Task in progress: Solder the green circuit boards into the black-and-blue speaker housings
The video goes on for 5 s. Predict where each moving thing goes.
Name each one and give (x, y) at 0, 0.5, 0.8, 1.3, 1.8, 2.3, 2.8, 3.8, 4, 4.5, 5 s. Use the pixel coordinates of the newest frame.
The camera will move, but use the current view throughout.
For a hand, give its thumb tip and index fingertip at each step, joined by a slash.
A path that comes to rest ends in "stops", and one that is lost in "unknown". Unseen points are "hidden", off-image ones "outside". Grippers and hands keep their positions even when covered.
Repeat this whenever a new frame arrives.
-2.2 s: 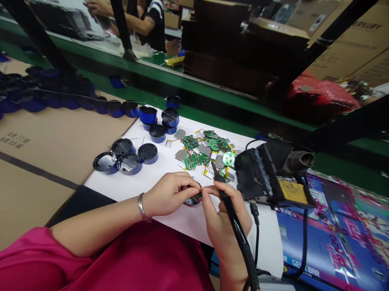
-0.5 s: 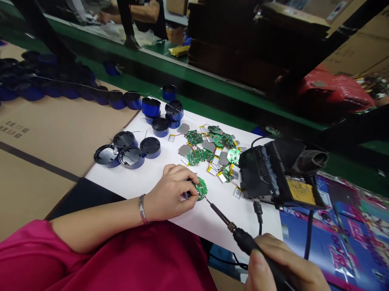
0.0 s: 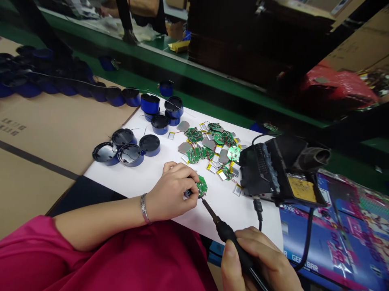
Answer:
black soldering iron: (237, 247) (233, 245) (228, 246) (226, 248) (250, 238) (229, 216) (222, 215) (264, 213) (263, 219) (264, 224) (259, 223)
right hand: (230, 241)/(237, 242) (226, 240)/(232, 241) (220, 240)/(226, 239) (219, 240)/(224, 240) (231, 240)/(234, 231) (215, 202)/(215, 195) (207, 200)/(209, 194) (257, 207)/(258, 192) (249, 206)/(254, 204) (253, 207)/(253, 211) (243, 206)/(250, 216)

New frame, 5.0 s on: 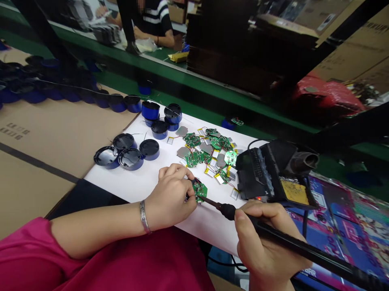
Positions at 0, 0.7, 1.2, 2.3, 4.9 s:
black soldering iron: (253, 224) (247, 214) (242, 213) (242, 209) hidden
black-and-blue speaker housing: (194, 194) (194, 191) (193, 191) (193, 192) (199, 84)
left hand: (190, 195)/(191, 202) (190, 194)/(190, 201) (191, 195)/(190, 201) (191, 193)/(191, 201) (193, 95)/(191, 84)
right hand: (238, 208)/(244, 217) (229, 200)/(237, 208) (225, 201)/(232, 208) (228, 199)/(232, 188) unknown

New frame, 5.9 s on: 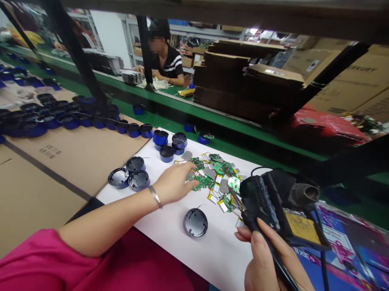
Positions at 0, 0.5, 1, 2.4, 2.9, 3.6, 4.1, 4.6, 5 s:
black soldering iron: hidden (252, 229) (229, 227) (225, 244) (232, 239) stops
round green circuit board: (193, 177) (192, 176) (202, 195) (198, 219) stops
left hand: (197, 189)/(197, 173) (184, 174)/(186, 165) (202, 203)/(204, 182) (198, 220)/(199, 216) (201, 222)/(203, 223) stops

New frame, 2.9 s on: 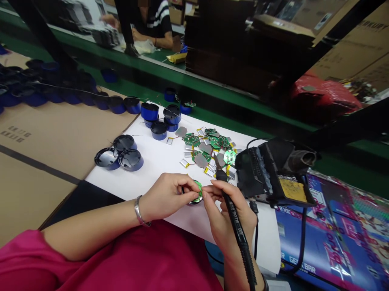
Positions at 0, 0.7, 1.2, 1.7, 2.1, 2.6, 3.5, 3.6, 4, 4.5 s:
black soldering iron: (230, 206) (231, 207) (231, 206) (230, 207) (230, 205) (231, 204) (231, 206) (231, 206) (226, 215) (248, 241)
left hand: (199, 194)/(201, 194) (198, 193)/(199, 195) (198, 192)/(199, 195) (197, 192)/(200, 196) (197, 192)/(200, 195) (198, 192)/(199, 195) (197, 190)/(197, 194) (196, 189)/(196, 194) (193, 195)/(194, 201) (191, 195)/(192, 202)
right hand: (206, 193)/(212, 182) (206, 194)/(214, 182) (206, 192)/(213, 182) (205, 194)/(213, 183) (204, 192)/(212, 183) (205, 193)/(214, 182) (206, 194)/(214, 184) (207, 195)/(215, 184) (210, 199)/(211, 188) (241, 231)/(246, 233)

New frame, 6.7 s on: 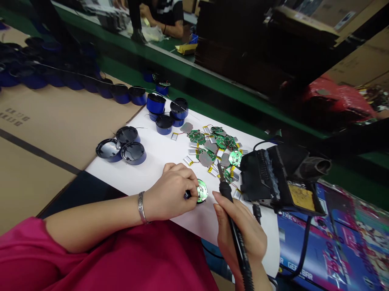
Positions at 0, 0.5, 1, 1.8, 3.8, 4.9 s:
black soldering iron: (232, 218) (219, 219) (220, 219) (244, 220) (246, 199) (240, 202)
round green circuit board: (201, 191) (200, 190) (199, 190) (198, 189) (199, 190) (228, 131)
black-and-blue speaker housing: (195, 194) (195, 194) (195, 193) (194, 193) (194, 193) (227, 134)
left hand: (195, 195)/(195, 202) (193, 193)/(193, 201) (190, 195)/(191, 199) (190, 195)/(190, 199) (191, 195)/(189, 201) (220, 140)/(213, 136)
right hand: (216, 204)/(214, 195) (205, 206)/(205, 200) (207, 206)/(209, 201) (232, 211)/(239, 215) (236, 197)/(235, 188) (230, 199)/(234, 191)

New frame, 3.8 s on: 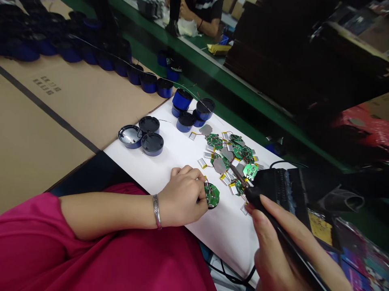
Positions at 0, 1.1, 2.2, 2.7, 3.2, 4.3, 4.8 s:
black soldering iron: (270, 218) (255, 218) (277, 177) (249, 169) (247, 166) (260, 172) (289, 205)
round green circuit board: (211, 195) (254, 142) hidden hidden hidden hidden hidden
black-and-blue speaker housing: (207, 197) (242, 146) (224, 96) stops
black-and-blue speaker housing: (152, 144) (152, 144) (152, 144) (152, 144) (152, 144) (152, 145) (167, 170)
black-and-blue speaker housing: (149, 126) (149, 126) (149, 126) (149, 126) (149, 126) (150, 124) (173, 148)
left hand: (202, 198)/(199, 204) (244, 150)/(237, 144) (191, 107)/(183, 111) (181, 131)/(169, 138) (176, 126)/(166, 133) (154, 165)/(163, 130) (169, 190)/(177, 161)
right hand: (257, 214)/(260, 204) (243, 212)/(251, 205) (273, 165)/(268, 158) (245, 152)/(241, 148) (243, 151)/(240, 147) (256, 160)/(256, 154) (290, 198)/(285, 185)

